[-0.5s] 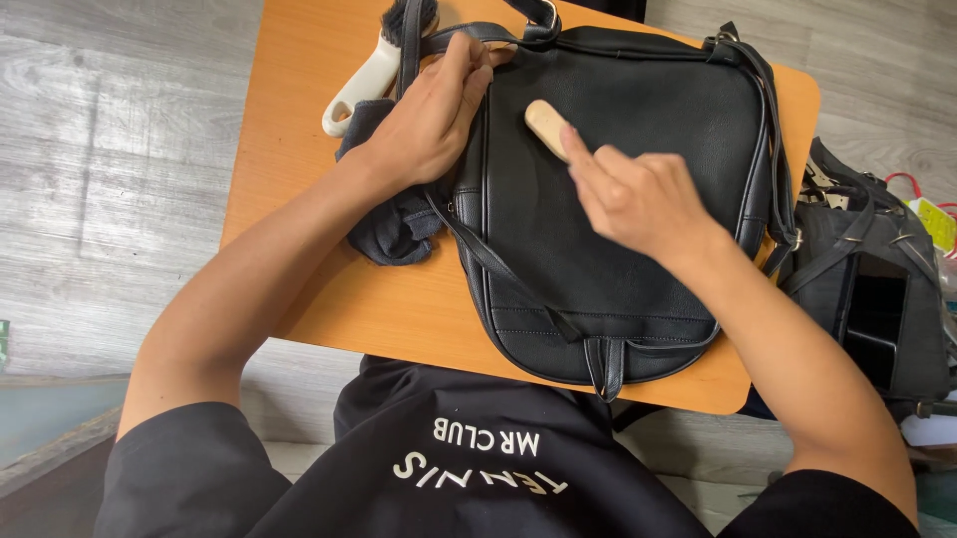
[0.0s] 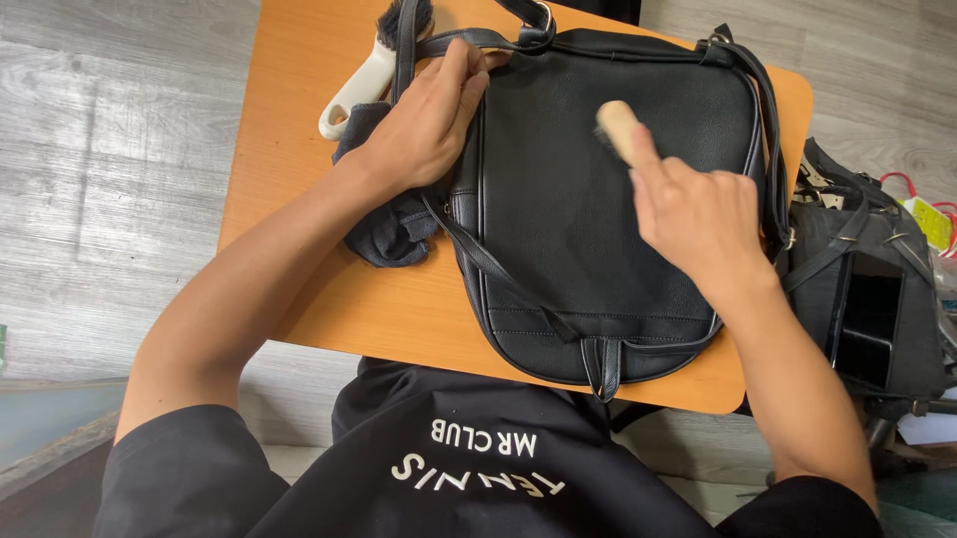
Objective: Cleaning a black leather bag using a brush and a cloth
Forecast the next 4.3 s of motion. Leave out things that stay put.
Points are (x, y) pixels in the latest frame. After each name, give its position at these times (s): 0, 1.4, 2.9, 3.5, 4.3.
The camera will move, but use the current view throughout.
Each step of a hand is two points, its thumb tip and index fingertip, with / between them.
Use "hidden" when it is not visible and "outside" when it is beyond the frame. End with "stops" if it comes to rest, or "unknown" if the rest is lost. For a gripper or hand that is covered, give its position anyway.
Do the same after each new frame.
small wooden brush: (627, 138) (546, 90) (587, 136) (612, 148) (521, 224)
black leather backpack: (610, 205) (621, 170) stops
left hand: (483, 72)/(472, 85) (491, 92)/(485, 95) (500, 99)/(500, 83) (502, 106)/(491, 101) (507, 107)/(492, 100)
right hand: (633, 181)/(615, 120) (590, 130)/(561, 69) (610, 165)/(599, 95) (610, 192)/(602, 135) (551, 239)/(525, 207)

